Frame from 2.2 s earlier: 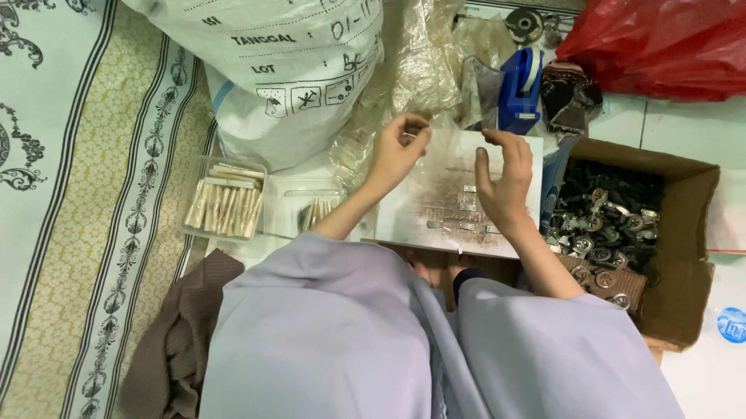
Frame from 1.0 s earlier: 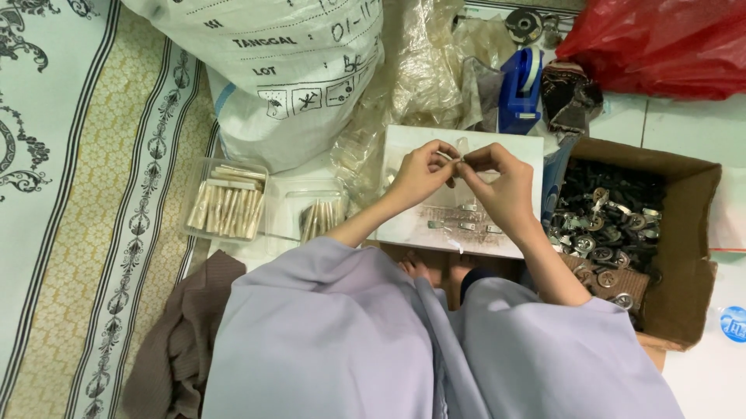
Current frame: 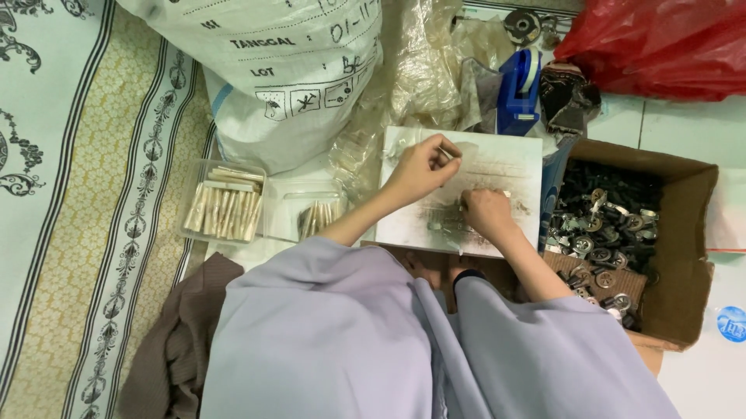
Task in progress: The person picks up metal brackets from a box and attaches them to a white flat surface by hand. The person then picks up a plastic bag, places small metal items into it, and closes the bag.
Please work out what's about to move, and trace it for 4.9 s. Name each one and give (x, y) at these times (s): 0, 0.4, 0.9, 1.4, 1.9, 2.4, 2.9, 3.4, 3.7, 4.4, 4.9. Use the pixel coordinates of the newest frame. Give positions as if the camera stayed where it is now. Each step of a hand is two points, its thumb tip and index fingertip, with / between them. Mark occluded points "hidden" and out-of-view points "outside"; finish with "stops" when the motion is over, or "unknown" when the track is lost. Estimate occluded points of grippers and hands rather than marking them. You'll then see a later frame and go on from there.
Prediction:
clear plastic bag: (429, 161) (447, 178) (439, 167) (401, 131) (442, 181) (457, 178) (429, 146) (452, 166) (458, 174) (407, 140) (456, 169)
small metal bracket: (464, 205) (475, 192) (456, 162) hidden hidden hidden hidden hidden hidden hidden hidden
small metal bracket: (463, 227) (463, 227) (463, 227) (463, 227) (458, 225) (497, 165) hidden hidden hidden hidden hidden
small metal bracket: (505, 194) (505, 194) (505, 194) (505, 194) (505, 194) (505, 194) (505, 194) (497, 192) (507, 166) hidden hidden
left hand: (458, 163)/(459, 154) (457, 168)/(458, 162) (453, 157)/(454, 151) (395, 103)/(394, 97) (461, 173)/(464, 166) (461, 173)/(462, 167) (429, 132)/(431, 122) (466, 163)/(465, 155) (469, 174)/(469, 169) (411, 114)/(408, 105) (469, 163)/(469, 156)
right hand: (467, 213)/(468, 207) (467, 204)/(474, 196) (457, 176)/(456, 170) (463, 229)/(462, 216) (456, 235)/(466, 227) (493, 167)/(501, 160) (498, 162)/(497, 157) (498, 198)/(500, 197) (509, 155)/(523, 148) (495, 219)/(497, 200) (498, 218)/(497, 215)

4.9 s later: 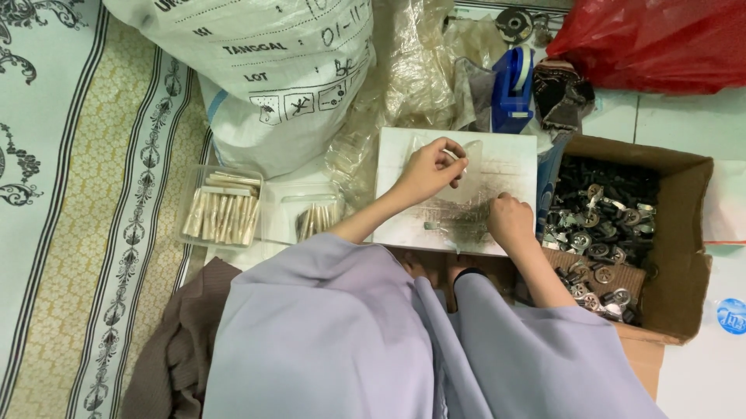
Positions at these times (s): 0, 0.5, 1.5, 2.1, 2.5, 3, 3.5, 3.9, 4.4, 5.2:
clear plastic bag: (452, 169) (452, 173) (444, 154) (463, 183) (456, 155) (444, 127) (475, 133) (504, 124) (475, 125) (462, 122)
small metal bracket: (495, 204) (498, 168) hidden hidden hidden hidden hidden hidden hidden hidden
small metal bracket: (493, 230) (493, 230) (491, 225) (498, 172) hidden hidden hidden hidden hidden hidden
small metal bracket: (431, 226) (431, 226) (431, 226) (431, 226) (431, 226) (431, 226) (431, 226) (431, 226) (431, 226) (459, 198)
left hand: (465, 162)/(465, 155) (463, 171)/(463, 164) (461, 152)/(459, 145) (473, 176)/(473, 170) (452, 137)/(450, 132) (431, 113)/(427, 113) (461, 125)/(458, 124) (495, 130)/(484, 120) (457, 109)/(451, 113) (449, 116)/(447, 114)
right hand: (497, 216)/(496, 214) (496, 163)/(505, 160) (499, 230)/(497, 227) (489, 179)/(503, 167) (508, 163)/(512, 153) (479, 223)/(489, 199) (465, 218)/(477, 182) (523, 126)/(502, 129) (513, 146)/(518, 133) (465, 206)/(461, 194)

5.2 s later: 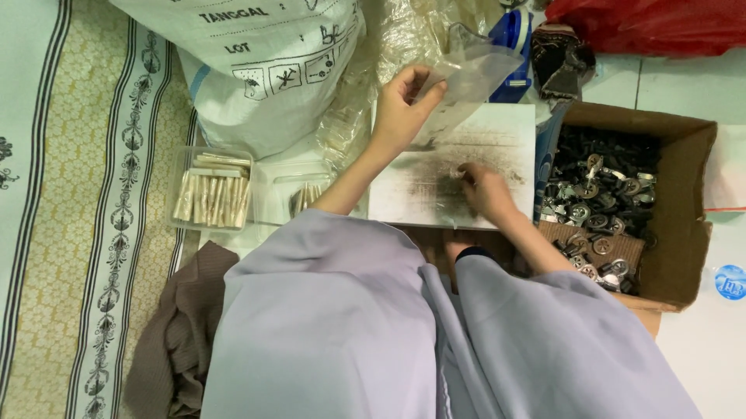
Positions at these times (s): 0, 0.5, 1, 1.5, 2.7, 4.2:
clear plastic bag: (459, 91) (482, 127) (480, 140) (466, 147) (493, 137) (506, 139)
small metal bracket: (457, 173) (539, 108) (517, 108) (483, 114) hidden hidden
left hand: (444, 85)/(443, 82) (471, 108)/(473, 100) (483, 121)/(483, 107) (484, 128)/(486, 112) (473, 136)/(478, 121) (489, 136)/(488, 91)
right hand: (463, 182)/(459, 170) (539, 105)/(555, 96) (511, 110)/(524, 99) (485, 119)/(488, 109) (544, 113)/(530, 127) (533, 141)/(559, 113)

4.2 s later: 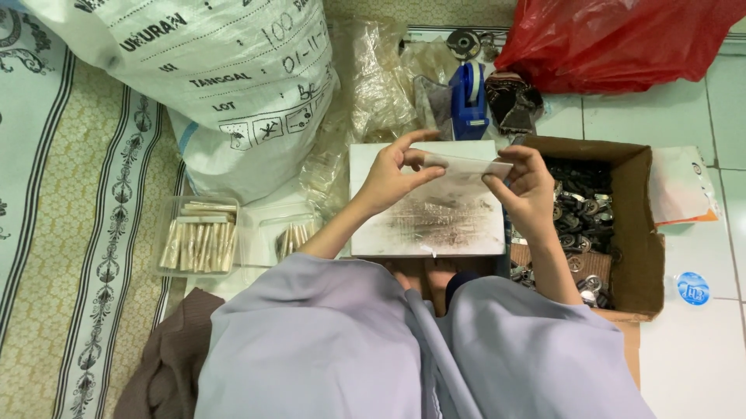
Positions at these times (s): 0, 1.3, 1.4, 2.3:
clear plastic bag: (462, 177) (456, 191) (453, 186) (451, 184)
left hand: (446, 175)/(440, 137) (437, 196)/(439, 191) (436, 193)/(444, 176) (426, 187)/(438, 186)
right hand: (486, 177)/(504, 152) (473, 191)/(466, 171) (475, 191)/(474, 167) (476, 188)/(469, 185)

